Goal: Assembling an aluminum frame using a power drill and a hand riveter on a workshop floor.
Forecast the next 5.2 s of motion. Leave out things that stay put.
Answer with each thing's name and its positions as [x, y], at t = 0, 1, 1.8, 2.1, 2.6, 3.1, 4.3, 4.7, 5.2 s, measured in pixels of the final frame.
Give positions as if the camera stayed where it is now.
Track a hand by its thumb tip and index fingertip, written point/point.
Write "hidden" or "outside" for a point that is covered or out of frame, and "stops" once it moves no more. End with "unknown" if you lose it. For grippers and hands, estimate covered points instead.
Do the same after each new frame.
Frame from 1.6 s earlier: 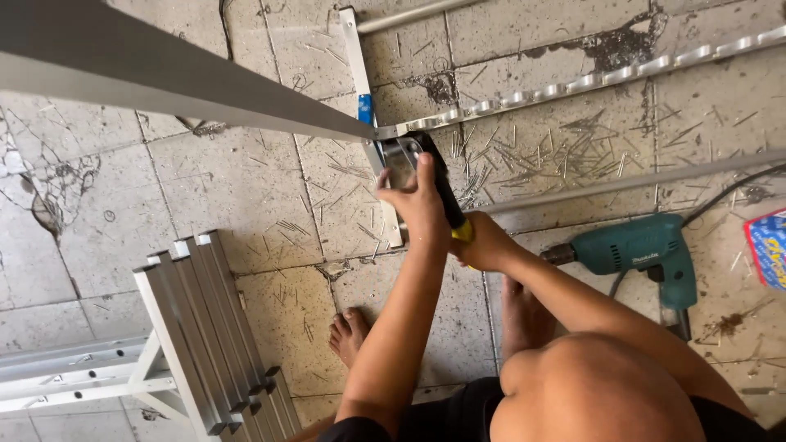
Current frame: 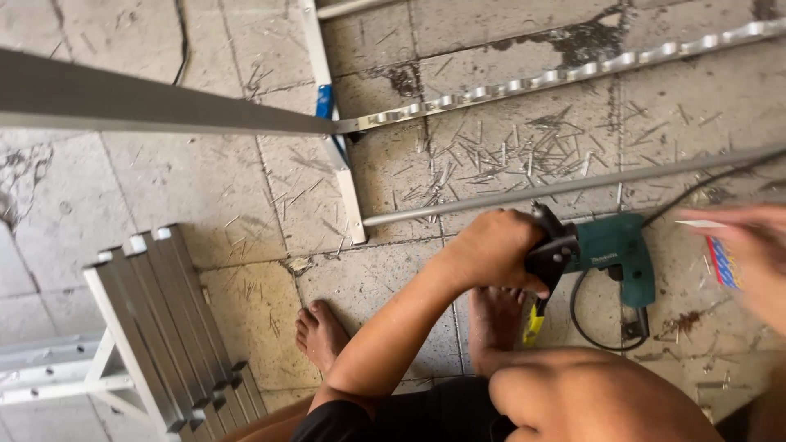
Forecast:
black hand riveter with yellow grips: [544, 270] [410, 188] [415, 174] [403, 168] [397, 166] [394, 172] [417, 163] [425, 161] [414, 159]
left hand: [536, 293]/[529, 253] [399, 122]/[407, 144] [396, 114]/[398, 140] [372, 112]/[390, 136] [377, 105]/[393, 128] [368, 109]/[391, 128] [388, 103]/[408, 124] [392, 103]/[411, 123] [387, 97]/[407, 118]
right hand: [670, 222]/[677, 207] [403, 235]/[407, 236] [400, 212]/[411, 204] [388, 219]/[405, 224] [385, 163]/[406, 185] [383, 170]/[402, 199] [409, 207]/[419, 207] [428, 189]/[444, 188] [407, 209]/[419, 201]

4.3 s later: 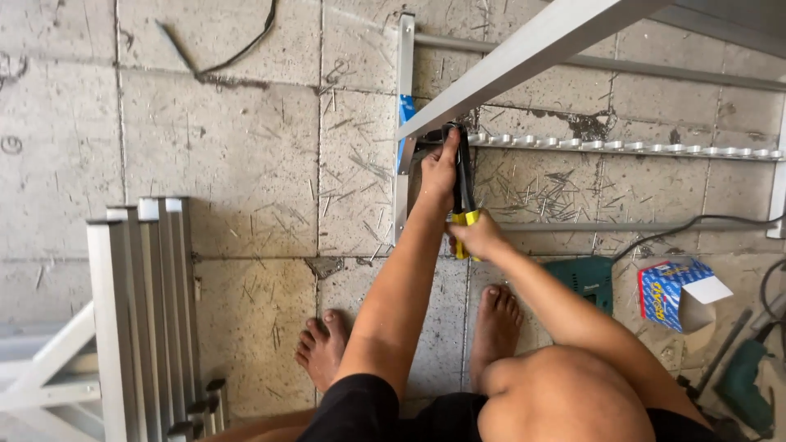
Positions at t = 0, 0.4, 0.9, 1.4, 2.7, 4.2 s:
right hand: [447, 230]/[452, 231] [489, 209]/[487, 214] [448, 230]/[453, 226] [449, 219]/[453, 221] [726, 407]/[727, 409] unknown

